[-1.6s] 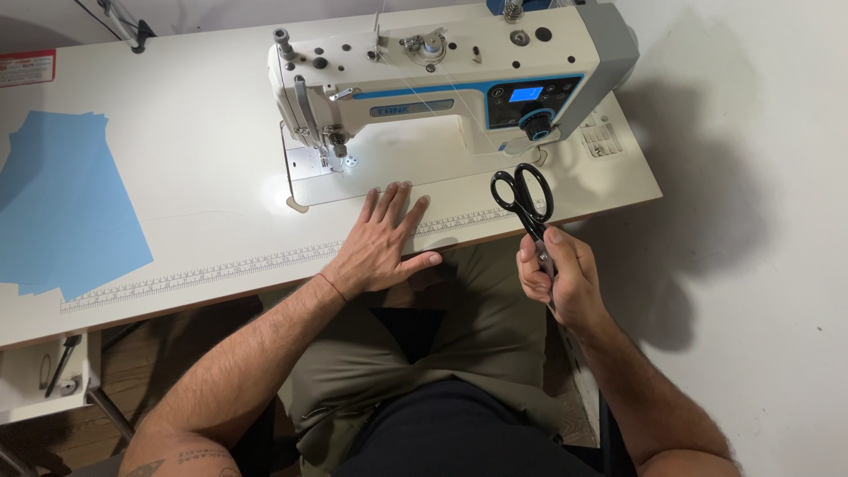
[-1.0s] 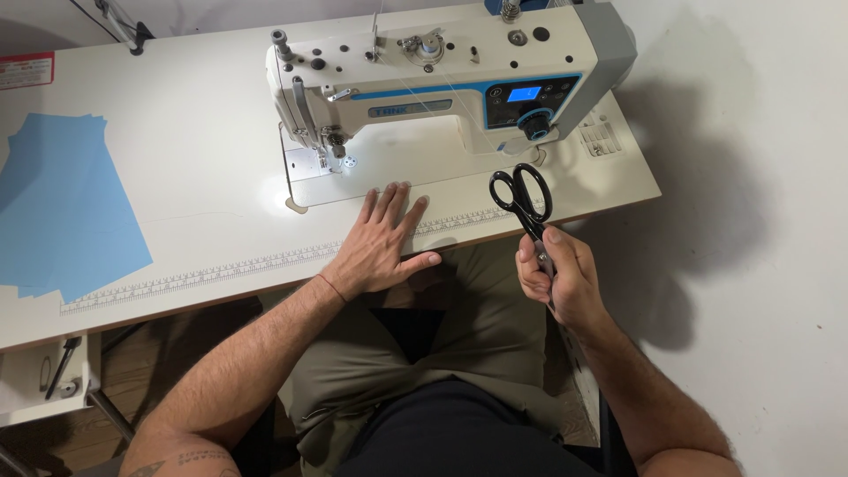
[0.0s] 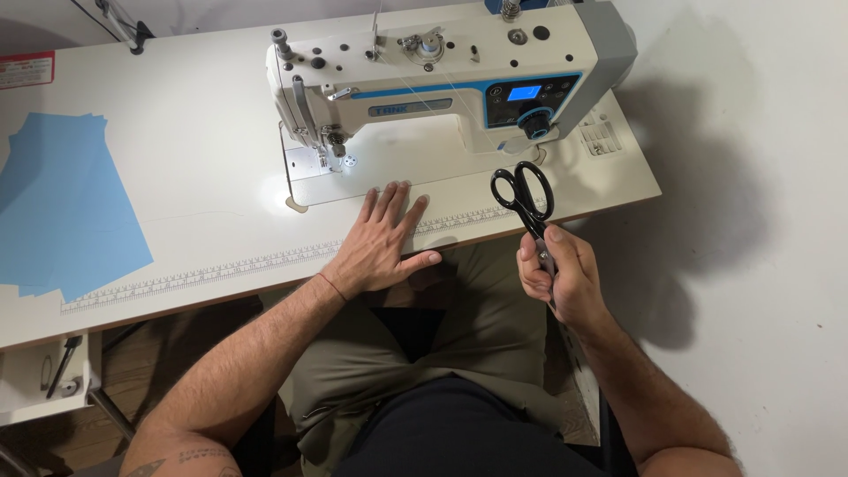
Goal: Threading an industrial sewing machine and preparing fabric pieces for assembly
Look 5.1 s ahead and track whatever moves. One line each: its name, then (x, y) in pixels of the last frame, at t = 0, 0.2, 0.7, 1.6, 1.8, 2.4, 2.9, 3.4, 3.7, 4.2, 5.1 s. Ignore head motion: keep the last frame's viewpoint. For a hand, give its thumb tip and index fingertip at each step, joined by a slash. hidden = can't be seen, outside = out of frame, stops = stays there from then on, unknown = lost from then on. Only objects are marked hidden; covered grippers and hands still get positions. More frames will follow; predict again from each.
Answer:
black-handled scissors: (537, 231) (536, 231) (534, 231) (536, 232) (534, 231) (535, 231) (538, 234) (535, 240) (531, 238) (510, 217) (470, 234)
white sewing thread: (421, 98) (421, 98) (421, 98) (421, 98) (421, 98) (421, 98) (421, 98) (421, 98) (473, 141) (450, 186) (463, 223)
left hand: (442, 258)/(426, 199) (443, 258)/(425, 199) (443, 258)/(425, 198) (443, 258)/(424, 199) (443, 258)/(425, 198) (443, 257)/(425, 199) (444, 258)/(425, 198) (439, 223)/(425, 197) (469, 188)/(457, 161) (484, 256)/(457, 221) (470, 267)/(466, 256)
right hand: (551, 229)/(521, 256) (549, 229)/(521, 256) (549, 230)/(520, 256) (549, 230)/(520, 257) (548, 230)/(520, 255) (549, 230)/(521, 256) (551, 230)/(522, 258) (548, 234)/(519, 260) (540, 235)/(513, 260) (519, 221)/(497, 242) (468, 241)/(465, 227)

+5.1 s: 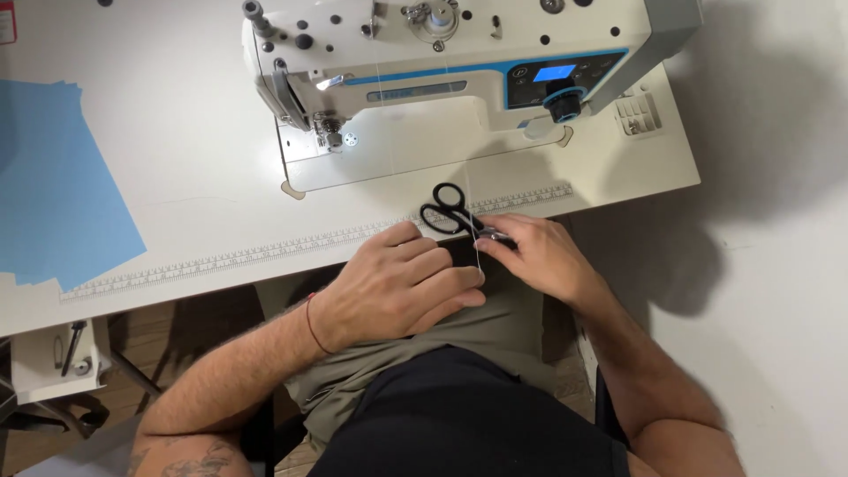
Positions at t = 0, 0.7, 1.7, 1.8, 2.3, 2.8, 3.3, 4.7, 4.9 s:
black-handled scissors: (482, 231) (517, 319) (487, 350) (486, 367) (549, 263) (513, 230) (568, 171) (491, 178) (491, 178)
white sewing thread: (474, 238) (485, 218) (464, 231) (462, 227) (465, 231) (485, 257) (471, 295) (390, 237) (427, 222)
left hand: (479, 299)/(475, 280) (482, 328)/(493, 245) (466, 288)/(472, 277) (467, 285)/(473, 276) (471, 281)/(474, 274) (477, 285)/(457, 276) (471, 320)/(448, 311) (362, 220)/(393, 233) (412, 252)/(403, 247)
right hand: (479, 240)/(478, 221) (536, 333)/(518, 346) (482, 369)/(469, 358) (506, 363)/(474, 363) (562, 323)/(520, 300) (550, 292)/(505, 265) (582, 216)/(575, 169) (424, 226)/(394, 236) (430, 199)/(403, 219)

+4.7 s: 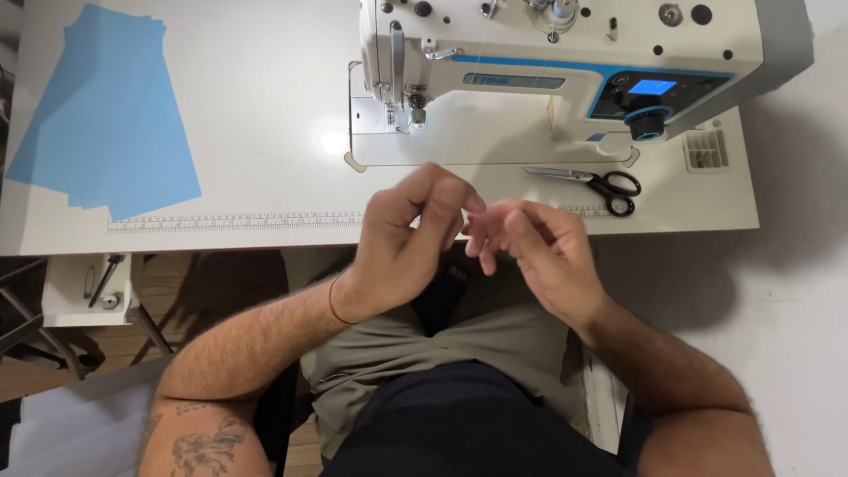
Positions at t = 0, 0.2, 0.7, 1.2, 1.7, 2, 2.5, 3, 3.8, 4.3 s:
white sewing thread: (474, 217) (505, 211) (538, 171) (491, 186) (482, 160) (475, 145) (459, 41) (459, 57) (463, 59) (404, 278)
left hand: (468, 190)/(491, 210) (506, 233)/(489, 229) (495, 231)/(473, 195) (475, 174)/(475, 181) (476, 161)/(468, 134) (470, 155)/(463, 148) (457, 119)/(443, 120) (456, 94)/(442, 95) (454, 57)/(450, 74) (405, 305)/(396, 303)
right hand: (512, 212)/(472, 219) (517, 188)/(483, 204) (533, 183)/(509, 179) (503, 192)/(493, 187) (500, 163)/(486, 156) (486, 153)/(481, 137) (473, 41)/(468, 29) (479, 50)/(476, 46) (466, 52)/(472, 61) unknown

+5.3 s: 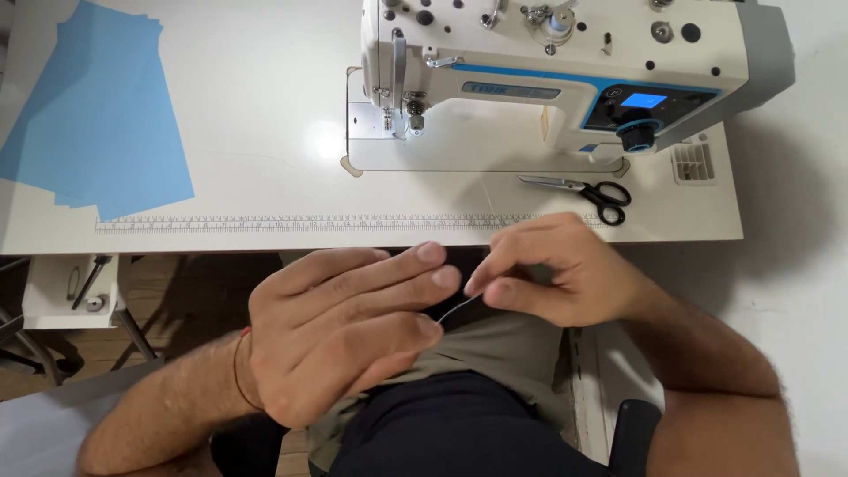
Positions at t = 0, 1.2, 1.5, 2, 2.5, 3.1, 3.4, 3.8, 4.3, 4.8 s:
white sewing thread: (456, 307) (446, 54) (440, 58) (441, 65) (445, 68) (419, 263) (390, 284) (396, 278) stops
left hand: (432, 344)/(438, 325) (437, 177)/(418, 171) (422, 144)/(403, 143) (437, 101)/(416, 92) (437, 63)/(430, 71) (414, 283)/(406, 280) (388, 390)/(385, 381) (404, 367)/(400, 363) (405, 345)/(403, 342) (402, 345)/(398, 344)
right hand: (490, 295)/(473, 290) (461, 54)/(460, 49) (458, 47)/(465, 47) (453, 65)/(453, 64) (453, 69)/(456, 66) (435, 86)/(423, 74) unknown

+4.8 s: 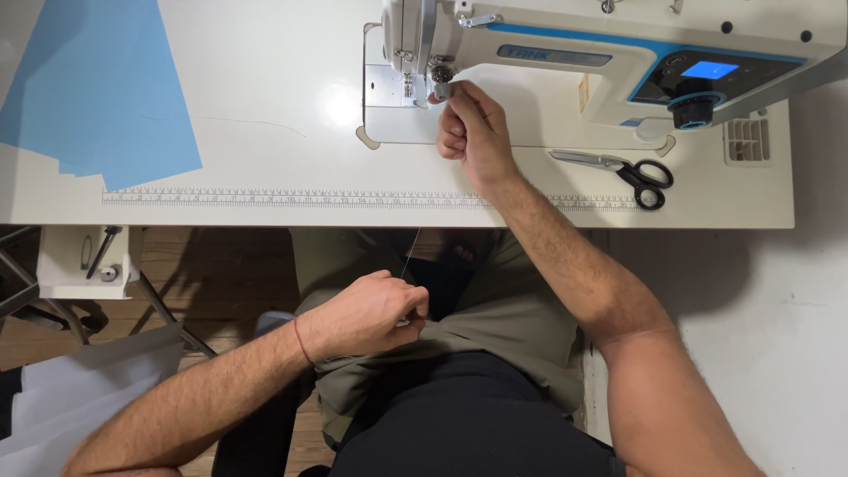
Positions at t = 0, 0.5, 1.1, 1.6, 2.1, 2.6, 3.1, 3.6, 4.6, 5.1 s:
white sewing thread: (411, 252) (413, 251) (409, 250) (405, 252) (389, 251) (396, 253) (421, 254) (428, 253) (425, 251) (417, 258)
left hand: (418, 325)/(414, 324) (418, 323)/(414, 323) (418, 322)/(413, 324) (416, 323)/(409, 323) (413, 323)/(407, 323) (411, 324)/(405, 324) (428, 334)/(418, 332) (431, 334)/(422, 333) (431, 333)/(419, 332) (429, 342)/(418, 334)
right hand: (449, 91)/(435, 105) (452, 92)/(454, 110) (434, 92)/(415, 100) (429, 93)/(418, 117) (416, 84)/(389, 100) (429, 91)/(407, 105) (491, 68)/(472, 88) (511, 68)/(488, 81) (468, 47)/(447, 69) (373, 167)/(385, 173)

